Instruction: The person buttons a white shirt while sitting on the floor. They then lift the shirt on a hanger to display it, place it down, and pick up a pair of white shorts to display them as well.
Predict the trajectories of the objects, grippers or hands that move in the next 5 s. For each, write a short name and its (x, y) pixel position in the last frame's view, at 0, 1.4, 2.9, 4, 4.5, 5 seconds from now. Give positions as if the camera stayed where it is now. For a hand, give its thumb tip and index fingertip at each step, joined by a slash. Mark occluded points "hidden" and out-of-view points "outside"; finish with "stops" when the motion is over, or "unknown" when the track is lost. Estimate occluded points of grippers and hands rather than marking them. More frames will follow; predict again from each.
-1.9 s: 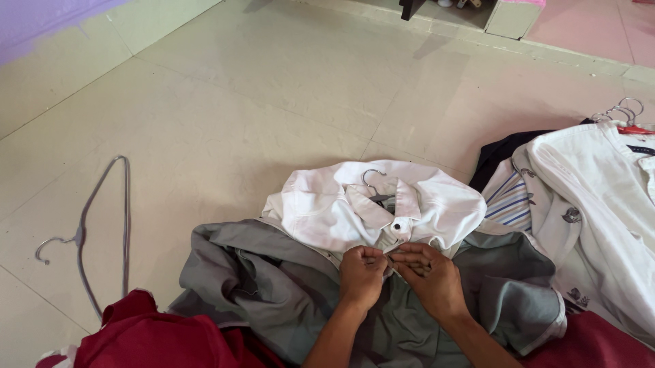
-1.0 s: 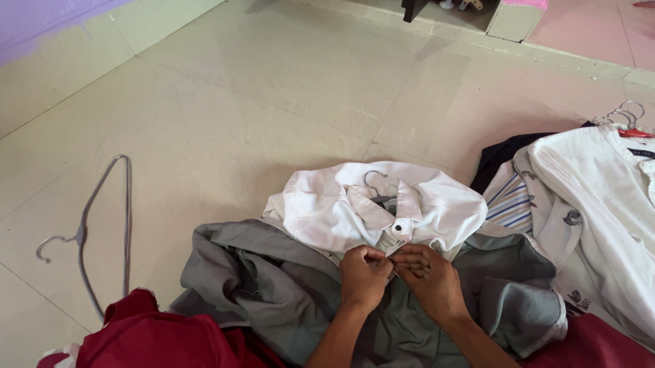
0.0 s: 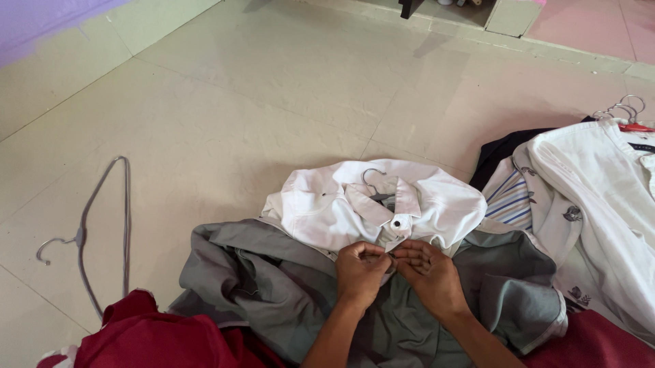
left hand: (389, 257)/(387, 253) (393, 255)/(385, 251) (391, 252)/(374, 245) (392, 255)/(373, 247) (391, 256)/(373, 234) (390, 254)/(372, 234)

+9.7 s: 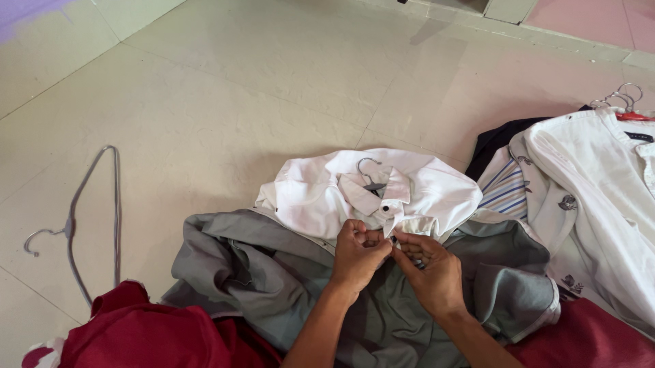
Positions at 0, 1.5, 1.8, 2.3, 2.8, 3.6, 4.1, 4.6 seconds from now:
left hand: (388, 242)/(370, 229) (387, 240)/(365, 229) (382, 230)/(359, 225) (380, 263)/(364, 245) (370, 233)/(365, 227) (358, 249)/(349, 236) (373, 236)/(373, 224) (365, 247)/(351, 242)
right hand: (394, 253)/(398, 233) (395, 249)/(395, 234) (392, 250)/(395, 228) (404, 246)/(410, 232) (415, 226)/(418, 217) (398, 256)/(402, 238) (408, 232)/(412, 229) (394, 249)/(397, 257)

